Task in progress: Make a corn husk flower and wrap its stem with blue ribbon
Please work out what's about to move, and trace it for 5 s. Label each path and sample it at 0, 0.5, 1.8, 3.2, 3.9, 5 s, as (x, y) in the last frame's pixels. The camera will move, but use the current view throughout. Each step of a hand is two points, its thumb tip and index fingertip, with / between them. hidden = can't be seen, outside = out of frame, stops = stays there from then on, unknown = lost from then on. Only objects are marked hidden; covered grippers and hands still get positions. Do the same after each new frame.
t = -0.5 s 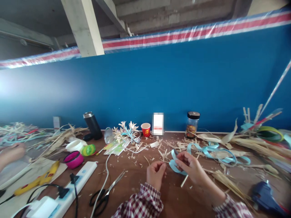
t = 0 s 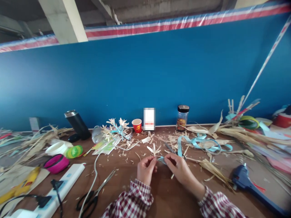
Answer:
small corn husk flower: (154, 151) (157, 151) (160, 154) (148, 149) (142, 145) (142, 145)
left hand: (157, 157)/(157, 158) (160, 159)/(158, 161) (163, 162)/(161, 159) (151, 156)/(149, 155) (162, 165)/(164, 162) (167, 171)/(169, 164)
right hand: (166, 157)/(165, 163) (168, 157)/(168, 161) (167, 158)/(166, 163) (169, 161)/(168, 164) (168, 164)/(164, 166) (172, 167)/(169, 170)

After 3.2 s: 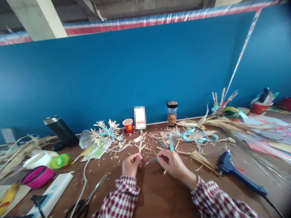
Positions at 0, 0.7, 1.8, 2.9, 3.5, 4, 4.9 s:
small corn husk flower: (140, 148) (134, 144) stops
light blue ribbon: (171, 142) (171, 145) (169, 142) (160, 159) (170, 157) (175, 157) (161, 155)
black-handled scissors: (165, 147) (165, 147) (165, 147) (167, 149) (170, 143) (170, 154) (171, 182)
left hand: (143, 155)/(141, 154) (153, 162)/(155, 159) (158, 168)/(160, 160) (153, 161)/(153, 164) (157, 165)/(156, 168) (157, 166)/(156, 169) (144, 156)/(143, 155)
right hand: (160, 158)/(159, 161) (159, 161)/(156, 163) (162, 163)/(161, 166) (171, 152)/(167, 149) (172, 143)/(168, 141) unknown

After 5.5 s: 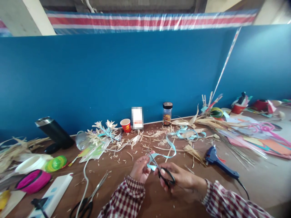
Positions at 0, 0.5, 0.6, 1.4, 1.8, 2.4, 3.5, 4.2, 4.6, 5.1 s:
black-handled scissors: (161, 171) (161, 170) (162, 169) (166, 165) (166, 163) (166, 165) (167, 168) (166, 172) (169, 175) (169, 177)
left hand: (149, 157)/(149, 160) (150, 159)/(153, 158) (150, 159)/(153, 161) (154, 160)/(153, 161) (155, 161)/(154, 157) (155, 161)/(153, 166) (155, 160)/(158, 163) (160, 164)/(159, 170) (162, 167)/(160, 172) (164, 171)/(162, 177)
right hand: (161, 170)/(155, 175) (165, 163)/(156, 173) (165, 162)/(156, 173) (169, 162)/(162, 168) (170, 161)/(162, 166) (170, 162)/(162, 169) (171, 165)/(164, 172) (171, 170)/(165, 177) (173, 174)/(169, 183) (173, 176)/(169, 185)

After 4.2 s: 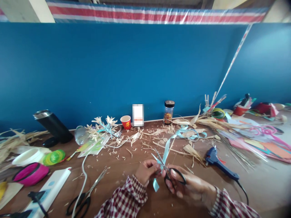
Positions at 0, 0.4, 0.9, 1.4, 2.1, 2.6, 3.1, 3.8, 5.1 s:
light blue ribbon: (166, 152) (165, 152) (167, 153) (169, 155) (171, 156) (172, 157) (171, 156) (168, 165) (172, 168)
black-handled scissors: (167, 171) (170, 174) (170, 176) (171, 178) (181, 186) (181, 187) (197, 151) hidden (170, 148)
left hand: (160, 163)/(159, 168) (162, 166)/(159, 171) (164, 170)/(162, 176) (166, 172)/(163, 178) (170, 175)/(166, 179) (174, 179)/(168, 183) (162, 161)/(163, 163) (157, 158)/(157, 157) (156, 159)/(153, 156)
right hand: (171, 170)/(165, 176) (174, 173)/(169, 183) (174, 176)/(169, 185) (177, 179)/(172, 188) (185, 186)/(178, 194) (186, 187)/(178, 196) (196, 159)/(196, 148) unknown

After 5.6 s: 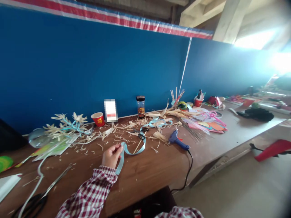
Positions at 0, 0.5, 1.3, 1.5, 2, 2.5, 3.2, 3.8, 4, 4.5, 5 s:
small corn husk flower: (104, 135) (104, 135) (104, 135) (104, 135) (101, 134) (119, 142) (122, 147) stops
light blue ribbon: (139, 151) (138, 152) (139, 140) (140, 139) (140, 139) (143, 140) stops
left hand: (123, 146)/(121, 145) (121, 147)/(120, 145) (114, 152)/(115, 150) (100, 144)/(101, 145) (102, 136)/(101, 137) (121, 148)/(119, 148) (123, 153)/(120, 148) (123, 153)/(122, 151) stops

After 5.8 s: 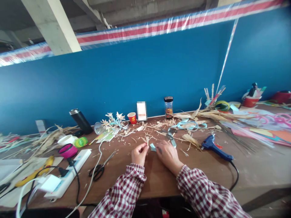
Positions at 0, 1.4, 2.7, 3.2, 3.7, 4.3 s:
light blue ribbon: (172, 138) (163, 151) (169, 149) stops
blue hot glue gun: (214, 147) (214, 147) (217, 140) (254, 134) outside (239, 93)
right hand: (158, 147)/(156, 148) (166, 144)/(165, 148) (224, 146)/(222, 142) (259, 141)/(259, 139) outside (242, 96)/(238, 106)

